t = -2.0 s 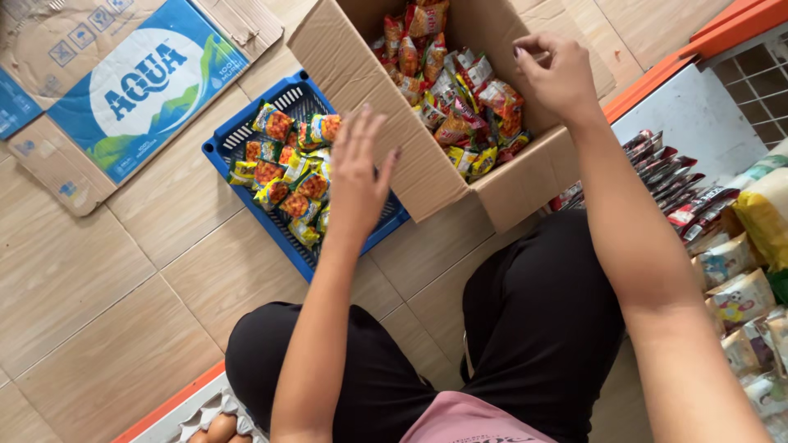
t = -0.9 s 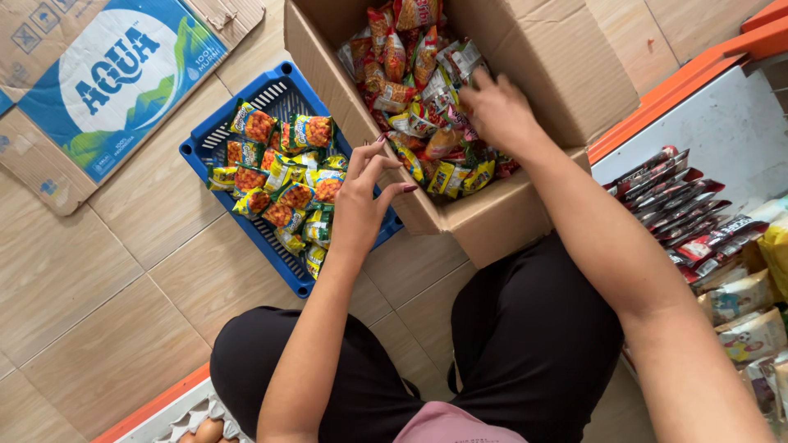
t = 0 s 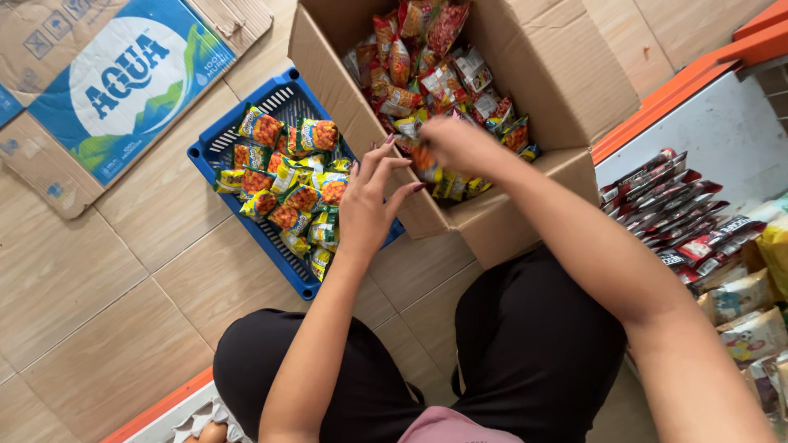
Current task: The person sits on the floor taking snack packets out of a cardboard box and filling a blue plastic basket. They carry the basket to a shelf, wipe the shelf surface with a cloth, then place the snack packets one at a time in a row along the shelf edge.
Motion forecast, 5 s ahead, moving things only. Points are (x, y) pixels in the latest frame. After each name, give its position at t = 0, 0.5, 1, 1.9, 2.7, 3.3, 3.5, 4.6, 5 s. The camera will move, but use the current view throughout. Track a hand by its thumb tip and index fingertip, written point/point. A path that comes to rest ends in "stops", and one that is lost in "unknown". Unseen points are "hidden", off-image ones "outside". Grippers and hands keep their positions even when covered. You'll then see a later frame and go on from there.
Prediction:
open cardboard box: (449, 105) (430, 101) stops
yellow-green snack packet: (422, 153) (372, 159) (280, 199) hidden hidden hidden hidden hidden hidden
yellow-green snack packet: hidden (411, 9) (411, 9) outside (304, 160) (249, 204) hidden hidden hidden
left hand: (417, 185)/(404, 161) (374, 181)/(349, 144) (292, 195)/(257, 186) (411, 162)/(396, 124) (311, 169)/(293, 118) (273, 186)/(247, 165) (343, 194)/(320, 154) (402, 171)/(391, 139) (402, 179)/(386, 138)
right hand: (431, 147)/(425, 139) (407, 166)/(390, 155) (417, 151)/(409, 127) outside (361, 159)/(339, 140) (411, 128)/(407, 80) (492, 98)/(497, 47) (503, 92)/(501, 82) (502, 130)/(500, 113)

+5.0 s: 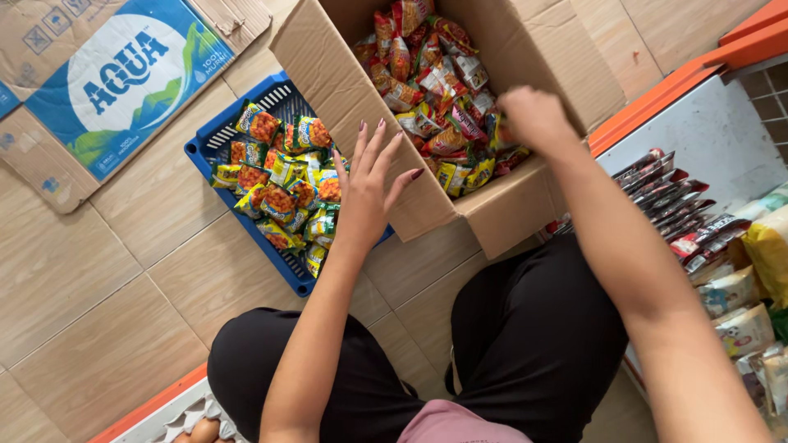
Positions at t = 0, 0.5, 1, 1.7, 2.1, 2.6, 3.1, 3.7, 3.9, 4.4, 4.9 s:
open cardboard box: (437, 105) (437, 105) (437, 105) (437, 105) (437, 105) (437, 105) (437, 105) (453, 97) (462, 88) (486, 75) (473, 60)
yellow-green snack packet: (500, 129) (359, 162) (289, 238) stops
yellow-green snack packet: (479, 175) (475, 177) (470, 179) (453, 116) (428, 84) (291, 171) (300, 203) stops
yellow-green snack packet: (452, 178) (452, 178) (451, 178) (479, 131) (453, 144) (396, 181) (313, 133) stops
yellow-green snack packet: hidden hidden hidden hidden hidden hidden hidden (302, 82) (302, 82) (302, 82) (307, 62)
left hand: (414, 175)/(399, 135) (345, 174)/(335, 153) (415, 173)/(395, 121) (434, 182)/(425, 133) (397, 174)/(361, 125) (294, 181)/(275, 164) (260, 177)/(226, 165) (272, 183)/(234, 165) (271, 180)/(231, 164) (264, 186)/(225, 166) (274, 191)/(221, 147)
right hand: (507, 131)/(505, 115) (400, 148)/(400, 128) (473, 192)/(453, 159) (495, 105)/(480, 95) (464, 108)/(459, 106) (377, 173)/(378, 169) (333, 149)/(335, 119) (395, 155)/(377, 116) (428, 139)/(390, 98) (448, 119)/(419, 79) (309, 95)/(274, 65)

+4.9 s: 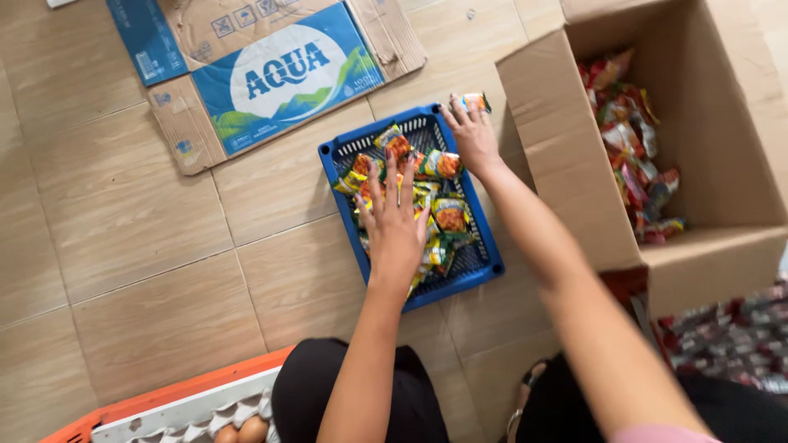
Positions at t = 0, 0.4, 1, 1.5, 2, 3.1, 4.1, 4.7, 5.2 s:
open cardboard box: (646, 148) (646, 148) (646, 148) (646, 148) (617, 157) (654, 133) (712, 115) stops
yellow-green snack packet: (470, 105) (470, 116) (420, 135) (427, 129) stops
left hand: (429, 210)/(409, 158) (417, 212)/(393, 163) (407, 217)/(375, 174) (457, 198)/(433, 155) (565, 225)/(528, 198) outside (574, 148)/(546, 110) (366, 182)/(334, 155) (357, 237)/(341, 225)
right hand: (460, 133)/(440, 99) (458, 128)/(451, 123) (416, 162)/(407, 145) (568, 222)/(551, 187) (778, 228)/(787, 260) (671, 231)/(714, 139) (780, 166)/outside (531, 202)/(540, 148) (454, 242)/(464, 189)

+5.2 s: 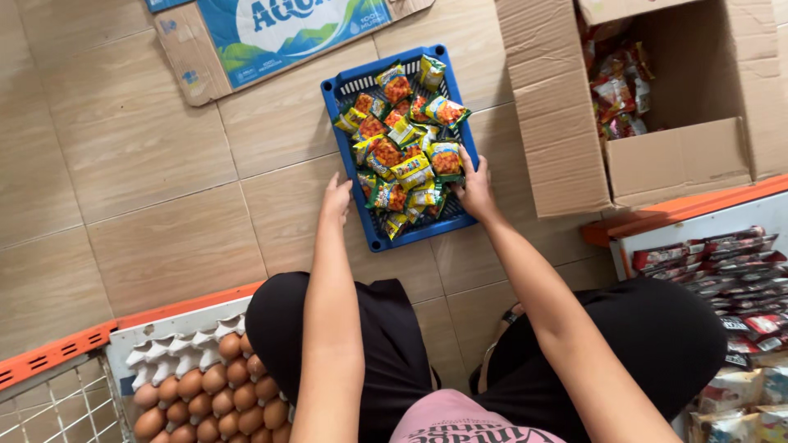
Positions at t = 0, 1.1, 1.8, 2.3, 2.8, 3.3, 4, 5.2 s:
blue plastic basket: (404, 148) (407, 41) hidden outside outside outside outside outside
left hand: (355, 171)/(341, 161) (312, 121)/(278, 86) unknown
right hand: (444, 176)/(456, 123) (565, 51)/outside unknown

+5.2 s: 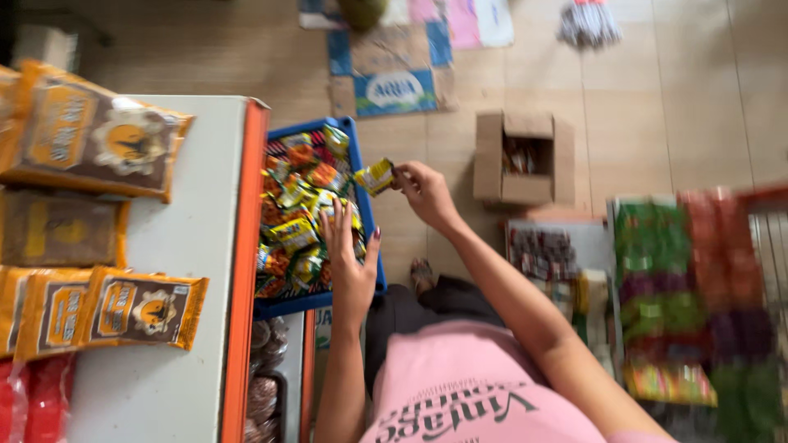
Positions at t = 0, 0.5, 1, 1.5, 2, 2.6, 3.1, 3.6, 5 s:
blue plastic basket: (308, 219) (291, 200) (291, 200) (291, 200) (291, 200) (291, 200) (291, 200) hidden hidden
yellow-green snack packet: (377, 177) (453, 264) (496, 350) (508, 404) (512, 438) (531, 302) (583, 161) (561, 58) (752, 47)
left hand: (377, 232)/(348, 201) (460, 281)/(467, 253) (530, 393)/(541, 385) outside outside (569, 289)/(572, 287) (571, 78)/(575, 76) outside outside
right hand: (390, 167)/(385, 162) (507, 291)/(502, 281) (559, 431)/(561, 418) outside outside (583, 318)/(588, 308) (650, 104)/(677, 83) outside outside

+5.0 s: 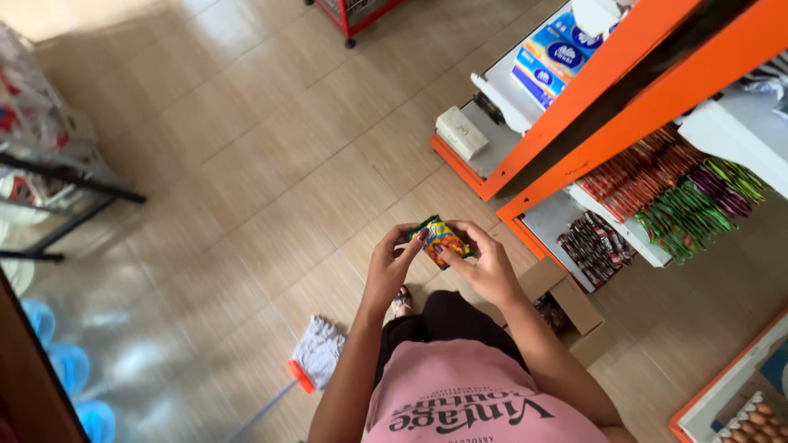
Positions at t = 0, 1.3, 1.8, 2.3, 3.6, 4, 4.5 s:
yellow-green snack packet: (442, 241) (379, 27) (356, 26) (317, 16) (108, 100) (58, 133) (37, 192)
left hand: (423, 236)/(423, 226) (347, 17)/(358, 19) (322, 12)/(332, 11) (281, 3)/(293, 6) (105, 101)/(103, 106) (59, 134)/(44, 138) (53, 189)/(54, 204)
right hand: (440, 250)/(442, 225) (389, 31)/(390, 39) (377, 35)/(378, 45) (344, 28)/(347, 42) (132, 77)/(126, 81) (30, 114)/(29, 121) (0, 188)/(10, 194)

